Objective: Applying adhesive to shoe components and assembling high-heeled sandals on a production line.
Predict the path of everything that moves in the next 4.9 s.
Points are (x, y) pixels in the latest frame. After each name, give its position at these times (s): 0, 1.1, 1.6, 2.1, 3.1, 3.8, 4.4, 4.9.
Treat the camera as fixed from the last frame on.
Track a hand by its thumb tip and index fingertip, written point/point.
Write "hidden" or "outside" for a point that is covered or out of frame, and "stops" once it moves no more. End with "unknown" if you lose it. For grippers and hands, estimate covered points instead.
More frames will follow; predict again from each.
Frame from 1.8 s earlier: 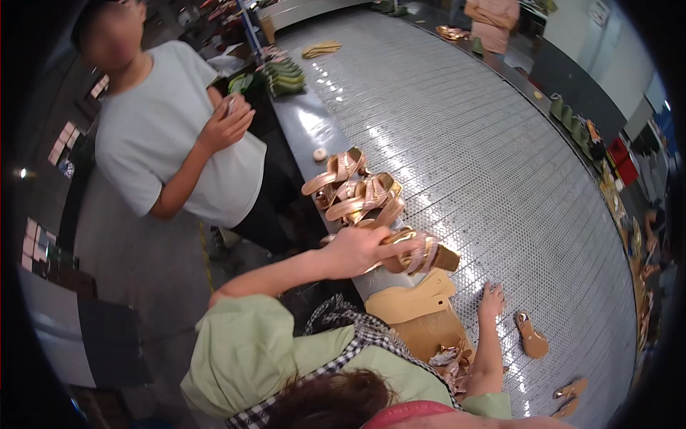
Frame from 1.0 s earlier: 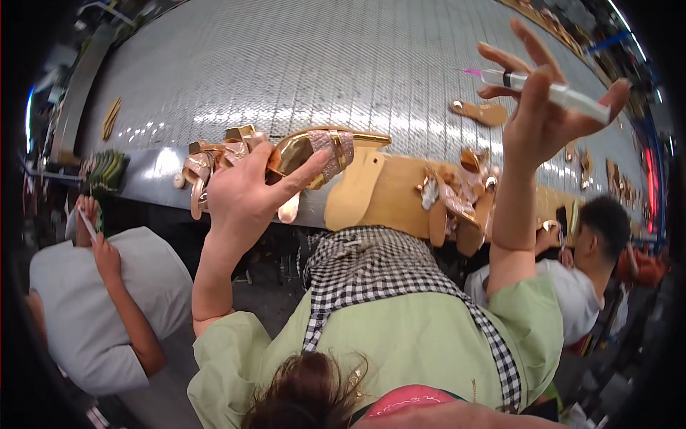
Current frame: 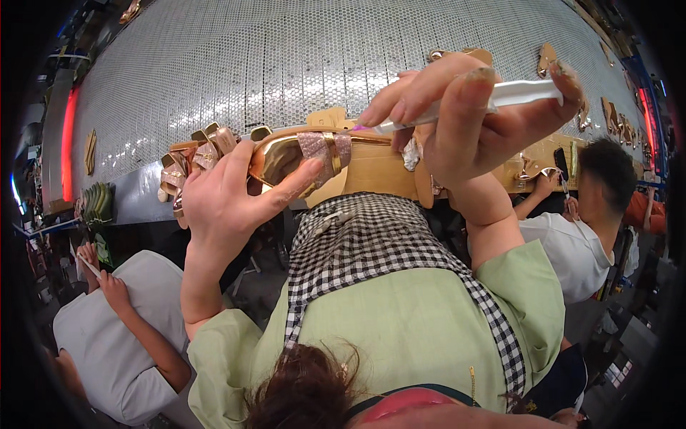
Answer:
rose-gold high-heeled sandal: (313, 153) (316, 154) (319, 153) (314, 152) (329, 49) (357, 41) stops
rose-gold high-heeled sandal: (260, 133) (260, 133) (260, 133) (260, 133) (260, 133) (260, 133) (261, 165) (320, 151)
clear plastic glue syringe: (488, 100) (476, 142) (469, 128) (492, 128) (552, 33) (481, 15) (419, 83) (493, 49)
pink syringe needle tip: (358, 128) (363, 149) (369, 144) (390, 136) (516, 19) (444, 23) (362, 108) (436, 65)
left hand: (271, 178)/(310, 161) (277, 186)/(314, 168) (283, 180)/(320, 163) (285, 180)/(328, 154) (350, 26)/(350, 33) (308, 69)/(306, 57) (261, 168)/(267, 178) (271, 160)/(317, 137)
right hand: (482, 103)/(554, 59) (468, 124)/(415, 140) (436, 116)/(414, 138) (488, 115)/(437, 130) (556, 17)/(586, 34) outside (417, 57)/(460, 25) (515, 25)/(534, 20)

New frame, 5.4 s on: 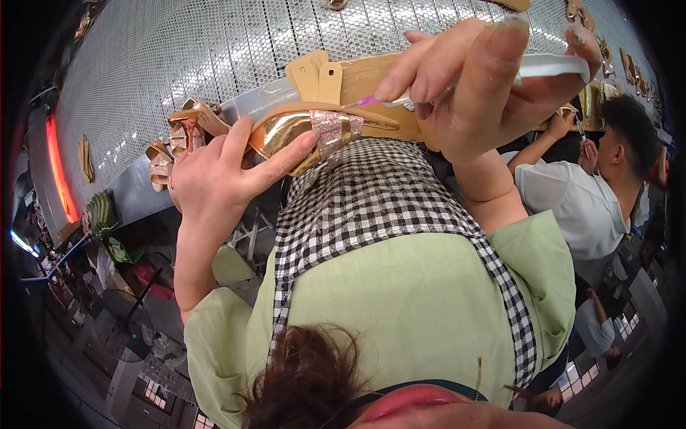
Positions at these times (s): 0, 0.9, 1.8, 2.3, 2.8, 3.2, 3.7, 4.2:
rose-gold high-heeled sandal: (316, 131) (318, 132) (314, 126) (314, 125) (312, 124) (311, 123) (304, 131) (274, 158)
clear plastic glue syringe: (514, 73) (465, 72) (477, 75) (482, 72) (484, 70) (477, 78) (445, 86) (402, 83)
pink syringe needle tip: (367, 101) (330, 106) (357, 100) (358, 98) (362, 95) (364, 99) (333, 110) (328, 108)
left hand: (253, 158)/(302, 132) (249, 154)/(311, 133) (254, 153)/(300, 126) (254, 154)/(297, 126) (248, 152)/(295, 123) (250, 152)/(297, 122) (249, 155)/(300, 131) (232, 171)/(281, 154)
right hand: (505, 66)/(550, 24) (465, 60)/(484, 19) (451, 44)/(510, 15) (444, 39)/(495, 8) (458, 28)/outside (446, 47)/(447, 30) (437, 60)/(397, 102) (446, 67)/(475, 18)

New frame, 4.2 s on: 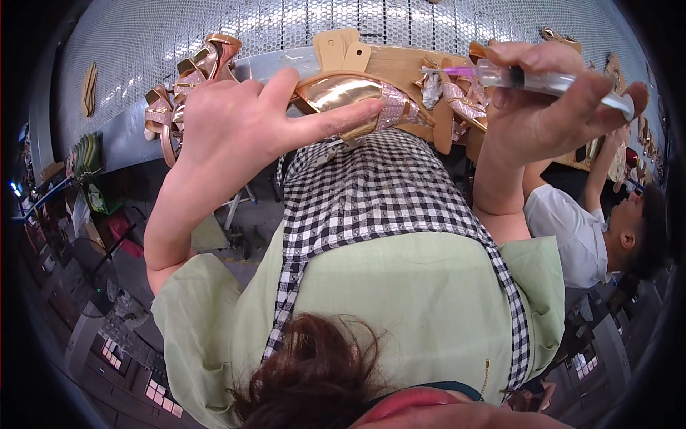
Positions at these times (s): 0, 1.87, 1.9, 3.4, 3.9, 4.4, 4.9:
rose-gold high-heeled sandal: (359, 103) (320, 10) outside outside outside outside hidden
rose-gold high-heeled sandal: (189, 86) (189, 86) (189, 86) (172, 111) (184, 93) (377, 89) (390, 94)
clear plastic glue syringe: (549, 84) (616, 73) (618, 75) (482, 1) (535, 21) (546, 64) (530, 74)
pink syringe needle tip: (459, 71) (558, 38) (562, 39) (407, 15) (456, 18) (459, 60) (441, 65)
left hand: (284, 108)/(367, 102) (265, 56)/(323, 40) (277, 43)/(328, 26) (198, 123)/(182, 132) (196, 129)/(170, 96) (282, 109)/(356, 89) (303, 106)/(381, 97)

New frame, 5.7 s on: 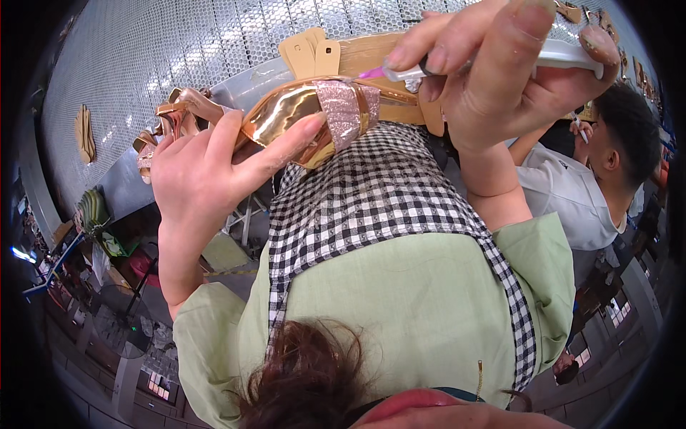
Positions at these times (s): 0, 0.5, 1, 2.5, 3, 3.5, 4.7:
rose-gold high-heeled sandal: (327, 115) (333, 110) (329, 109) (332, 112) (332, 112) (326, 102) (208, 71)
clear plastic glue syringe: (504, 59) (520, 64) (525, 66) (555, 101) (544, 105) (548, 56) outside
pink syringe needle tip: (371, 73) (387, 69) (405, 68) (393, 77) (410, 82) (388, 74) (230, 25)
left hand: (248, 147)/(314, 120) (257, 140)/(325, 118) (253, 140)/(314, 113) (258, 142)/(314, 115) (257, 143)/(314, 113) (251, 138)/(309, 102) (194, 137)/(187, 74)
right hand: (566, 6)/outside (564, 20)/(576, 5) (594, 30)/(601, 14) (509, 54)/(449, 67) (471, 88)/(448, 101) (609, 60)/(535, 9) outside

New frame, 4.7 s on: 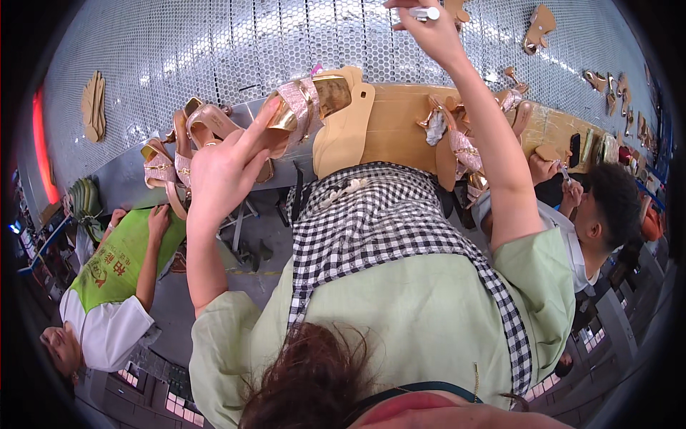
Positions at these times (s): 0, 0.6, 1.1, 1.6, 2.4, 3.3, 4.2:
rose-gold high-heeled sandal: (299, 107) (314, 149) (276, 131) (339, 125) stops
clear plastic glue syringe: (422, 14) (384, 113) (445, 90) (400, 112) (341, 106) (327, 95) (353, 110)
pink syringe needle tip: (316, 69) (338, 106) (423, 66) (356, 113) hidden (351, 89) (373, 108)
crumpled white tissue: (434, 127) (434, 127) (434, 127) (434, 127) (434, 127) (384, 95) (442, 70)
left hand: (261, 154)/(276, 101) (270, 177)/(295, 140) (280, 140)/(257, 123) (343, 111)/(359, 111) (336, 91)/(348, 97) (345, 101)/(345, 108) (366, 113)/(367, 125)
right hand: (395, 13)/outside (344, 109)/(340, 95) (414, 74)/(416, 64) (360, 117)/(360, 108) (350, 137)/(368, 83) (399, 89)/(381, 84) (421, 58)/(418, 54)

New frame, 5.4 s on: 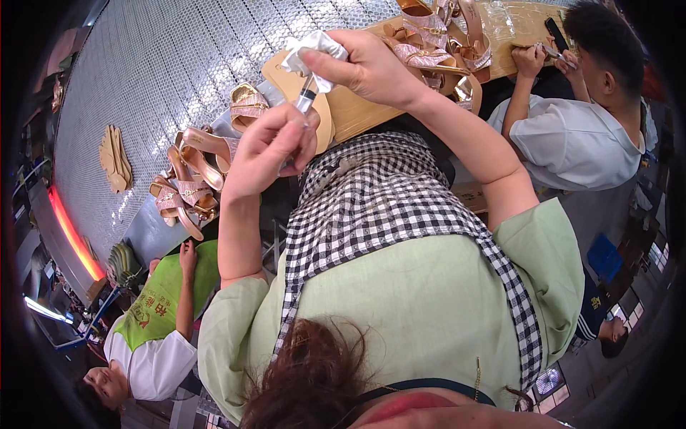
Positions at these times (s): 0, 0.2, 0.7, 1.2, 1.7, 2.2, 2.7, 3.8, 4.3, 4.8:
rose-gold high-heeled sandal: (248, 108) (248, 108) (248, 108) (248, 108) (248, 108) (248, 108) (248, 108) (248, 108) (248, 108) (220, 166)
clear plastic glue syringe: (302, 107) (300, 96) (274, 113) (284, 100) (284, 134) (297, 118) (291, 97) (304, 108) (320, 60) outside
pink syringe needle tip: hidden hidden hidden hidden (238, 90) (259, 82) (260, 76) (268, 80) hidden hidden
crumpled white tissue: (314, 55) (312, 42) (345, 86) hidden hidden hidden hidden (357, 135) stops
left hand: (293, 124)/(299, 143) (306, 129)/(304, 133) (245, 112)/(262, 138) (258, 93)/(278, 112) (226, 93)/(245, 80) (242, 86)/(269, 67) (232, 87)/(263, 64) (251, 70)/(269, 66) (232, 103)/(243, 94) (233, 146)/(247, 155)
right hand: (299, 63)/(316, 73) (296, 44)/(318, 53) (347, 91)/(348, 71) (287, 84)/(276, 97) (272, 127)/(270, 124) (282, 114)/(284, 112) (283, 107)/(287, 105) (288, 81)/(280, 109) (297, 52)/(290, 38) outside

